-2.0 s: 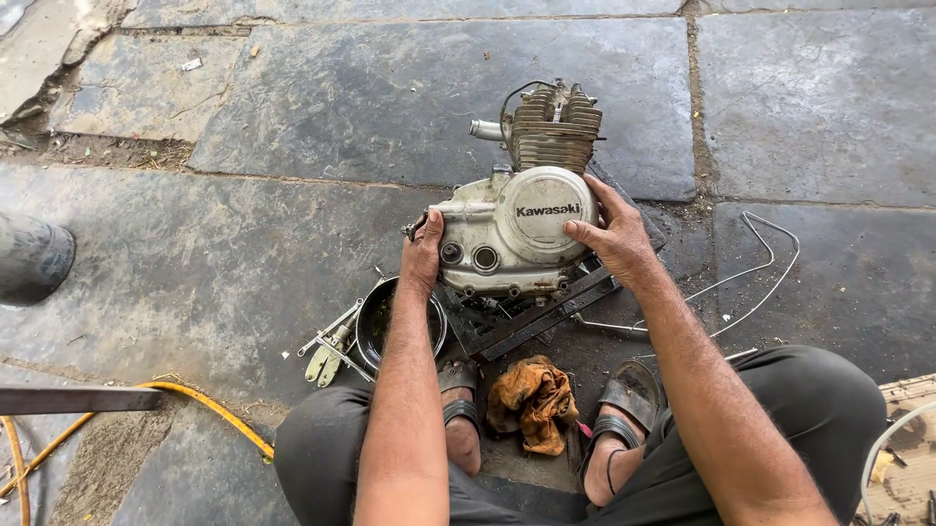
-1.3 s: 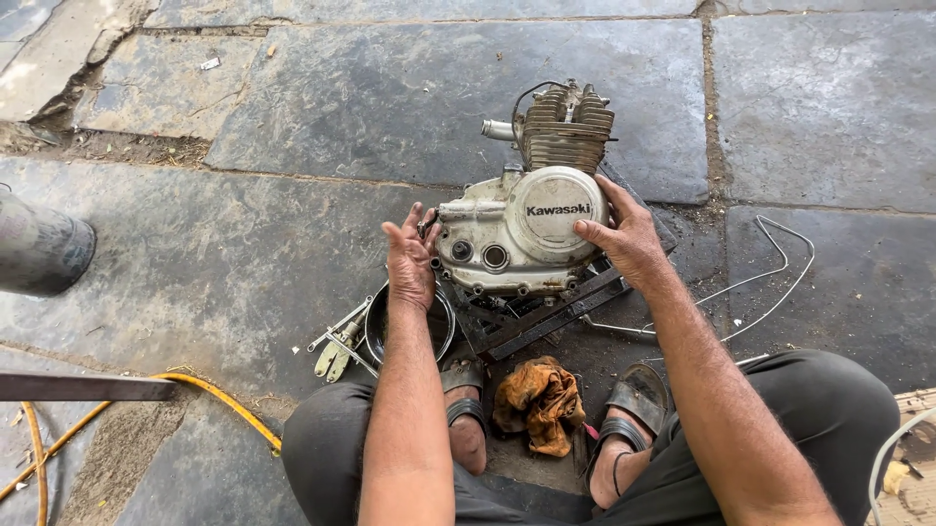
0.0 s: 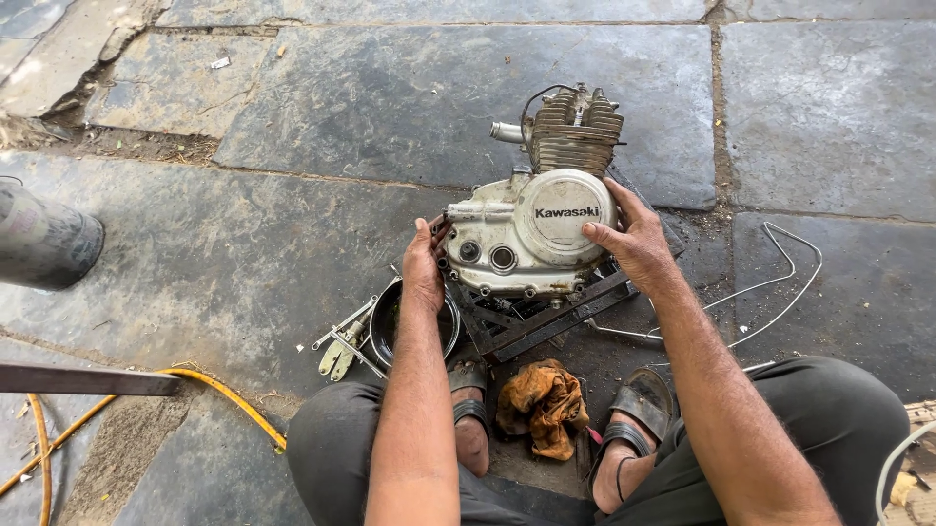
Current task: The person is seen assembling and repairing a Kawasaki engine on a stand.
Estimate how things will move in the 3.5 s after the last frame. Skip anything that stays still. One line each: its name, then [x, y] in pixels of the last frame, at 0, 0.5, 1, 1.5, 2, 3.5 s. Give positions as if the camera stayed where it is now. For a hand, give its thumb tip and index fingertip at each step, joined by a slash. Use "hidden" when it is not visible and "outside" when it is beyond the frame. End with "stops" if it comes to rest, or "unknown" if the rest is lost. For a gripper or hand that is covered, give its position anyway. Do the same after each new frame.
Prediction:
left hand: [417, 220]/[444, 218] [430, 226]/[435, 231] [428, 206]/[421, 234] [421, 193]/[411, 231] [421, 200]/[414, 204] [405, 189]/[410, 198]
right hand: [583, 229]/[607, 180] [579, 230]/[603, 180] [562, 228]/[593, 177] [616, 363]/[608, 293] outside [820, 518]/[821, 514]

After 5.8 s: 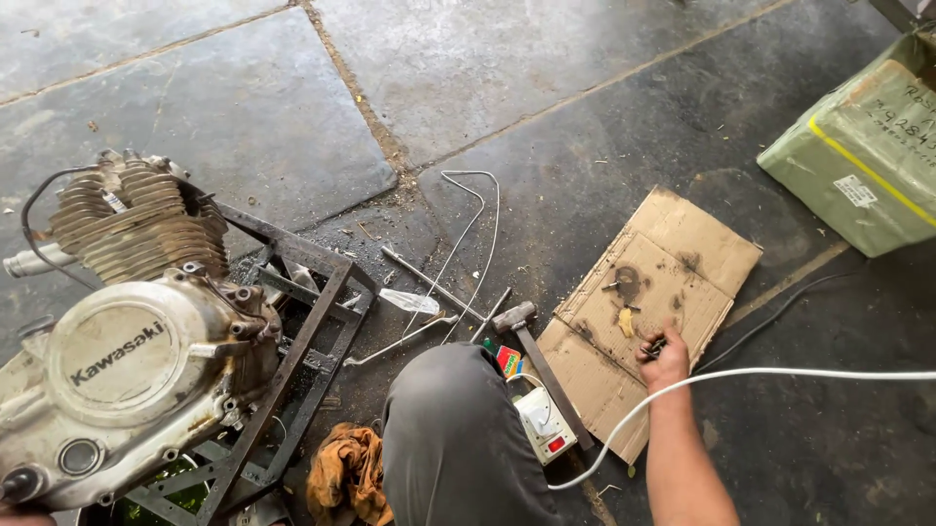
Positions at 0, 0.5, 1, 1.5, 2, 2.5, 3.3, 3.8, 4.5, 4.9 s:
bunch of metal bolts: [654, 348] [661, 349] [674, 352] [704, 357] outside outside outside outside outside outside
right hand: [667, 318]/[660, 329] [631, 310]/[624, 295] [596, 289]/[606, 288] [726, 313]/[718, 323] [216, 430]/[205, 451] [162, 482]/[94, 454] [212, 524]/[179, 487] outside/[174, 502] [233, 378]/[223, 363] [234, 383]/[215, 368]

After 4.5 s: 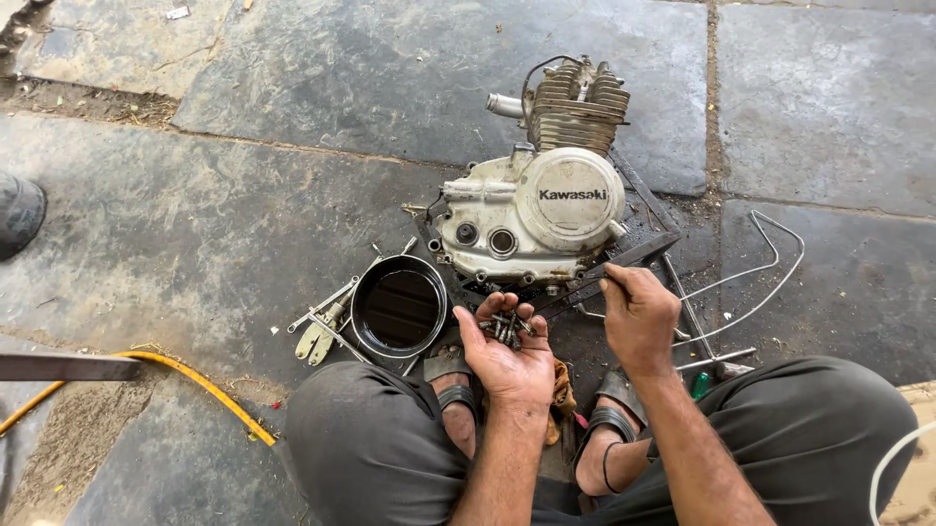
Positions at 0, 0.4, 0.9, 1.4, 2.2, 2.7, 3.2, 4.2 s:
bunch of metal bolts: [506, 327] [500, 324] [500, 321] [514, 324] [489, 335] [485, 328] [485, 327] [506, 324]
single metal bolt: [601, 272] [582, 276] [583, 275] hidden hidden hidden hidden hidden
left hand: [456, 312]/[496, 301] [445, 312]/[490, 293] [437, 316]/[485, 281] [450, 314]/[500, 273] [446, 316]/[480, 302] [439, 313]/[476, 294] [433, 314]/[473, 286] [454, 307]/[499, 276]
right hand: [602, 279]/[605, 266] [593, 282]/[590, 265] [595, 288]/[589, 273] [552, 327]/[554, 303] [552, 284]/[557, 273] [541, 280]/[542, 274] [543, 289]/[536, 279] [542, 312]/[536, 298]

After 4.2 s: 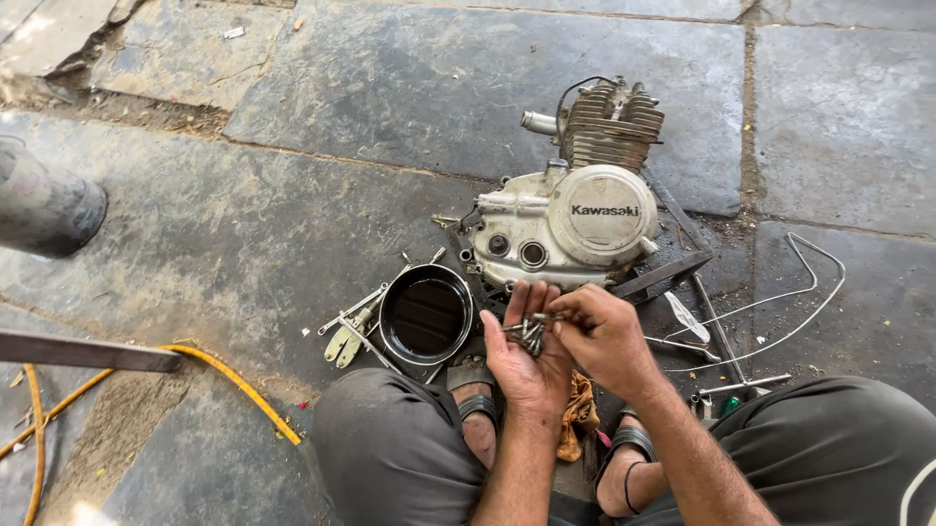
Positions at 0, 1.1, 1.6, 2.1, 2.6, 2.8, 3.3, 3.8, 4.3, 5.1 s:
bunch of metal bolts: [528, 333] [499, 287] [501, 292] [519, 295] [541, 292] [539, 291] [561, 308] [534, 305] [515, 299] [503, 298]
single metal bolt: [548, 317] [638, 229] [634, 242] [649, 231] [640, 248] [648, 238] hidden hidden hidden hidden
single metal bolt: hidden hidden hidden hidden hidden hidden hidden [697, 188] [625, 183] [619, 188]
left hand: [477, 315]/[522, 286] [456, 253]/[508, 243] [453, 263]/[505, 248] [464, 266]/[521, 243] [473, 271]/[541, 232] [472, 271]/[542, 233] [492, 277]/[574, 247] [511, 271]/[541, 267] [488, 268]/[519, 260] [485, 256]/[503, 256]
right hand: [564, 323]/[559, 308] [643, 234]/[641, 226] [640, 242]/[635, 234] [655, 236]/[660, 225] [645, 246]/[641, 238] [650, 246]/[661, 244] [579, 300]/[550, 285] [699, 190]/[697, 180] [637, 181]/[633, 169] [660, 167]/[658, 158]

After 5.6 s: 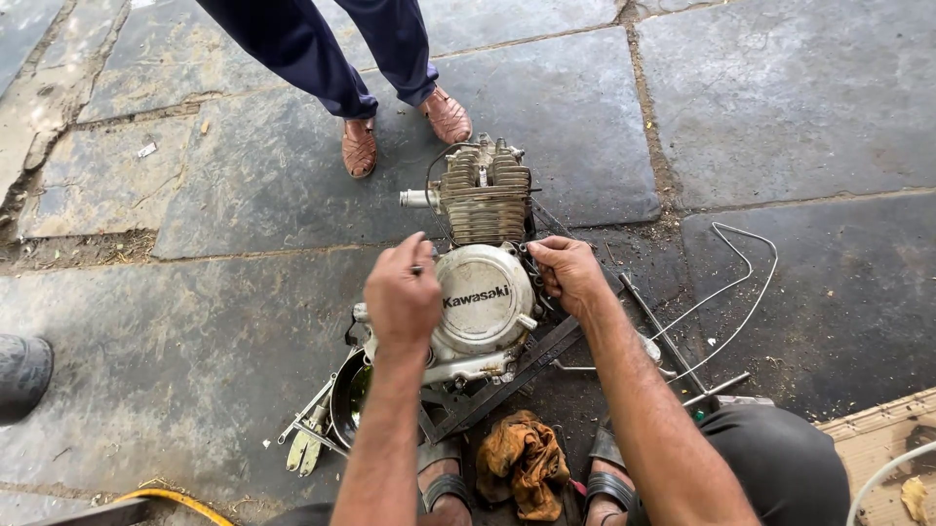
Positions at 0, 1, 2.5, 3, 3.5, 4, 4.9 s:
left hand: [422, 244]/[417, 236] [446, 244]/[436, 233] [439, 250]/[431, 236] [443, 248]/[433, 235] [430, 214]/[421, 189] [510, 230]/[515, 220] [508, 253]/[527, 253]
right hand: [530, 245]/[532, 251] [514, 253]/[517, 255] [517, 252]/[518, 253] [521, 256]/[528, 257] [526, 258]/[525, 258] [532, 264]/[528, 259] [537, 255]/[534, 243]

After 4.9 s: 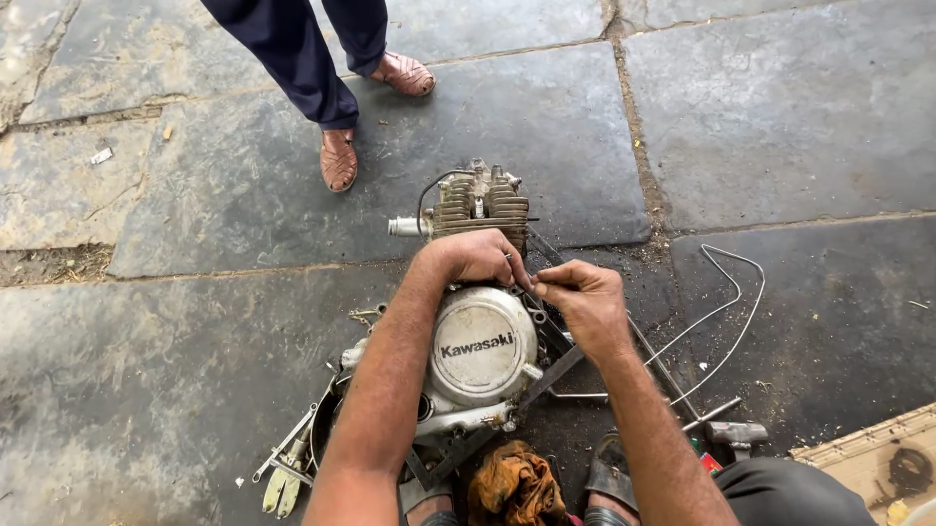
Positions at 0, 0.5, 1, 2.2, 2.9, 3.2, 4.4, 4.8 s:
bunch of metal bolts: hidden hidden hidden hidden [417, 428] [425, 502] stops
left hand: [507, 286]/[527, 285] [508, 289]/[525, 285] [511, 291]/[525, 287] [413, 249]/[431, 233] [359, 420]/[390, 369] [378, 482]/[412, 441] [383, 493]/[424, 478] [382, 497]/[422, 474]
right hand: [539, 289]/[536, 277] [533, 297]/[526, 294] [524, 299]/[523, 301] [586, 247]/[578, 271] [435, 459]/[416, 420] [439, 512]/[432, 488] [444, 448]/[436, 437] [447, 454]/[441, 444]

